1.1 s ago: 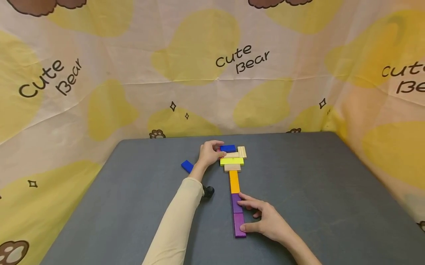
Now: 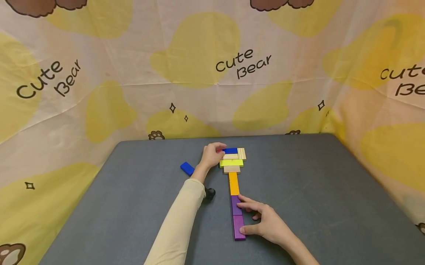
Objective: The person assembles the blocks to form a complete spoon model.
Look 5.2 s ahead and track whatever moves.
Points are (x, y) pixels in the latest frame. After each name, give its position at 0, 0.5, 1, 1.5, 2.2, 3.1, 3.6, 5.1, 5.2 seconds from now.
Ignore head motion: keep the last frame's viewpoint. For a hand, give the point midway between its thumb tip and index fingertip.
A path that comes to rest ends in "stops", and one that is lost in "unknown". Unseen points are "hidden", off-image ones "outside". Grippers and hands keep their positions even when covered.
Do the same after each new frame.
blue rectangular block: (187, 169) (187, 169) (187, 169) (187, 169) (189, 169) (189, 168) (210, 148) (229, 145) (231, 144)
left hand: (221, 149) (221, 149) (205, 149) (180, 161) (182, 168) (181, 169) (203, 152) (222, 145) (223, 144)

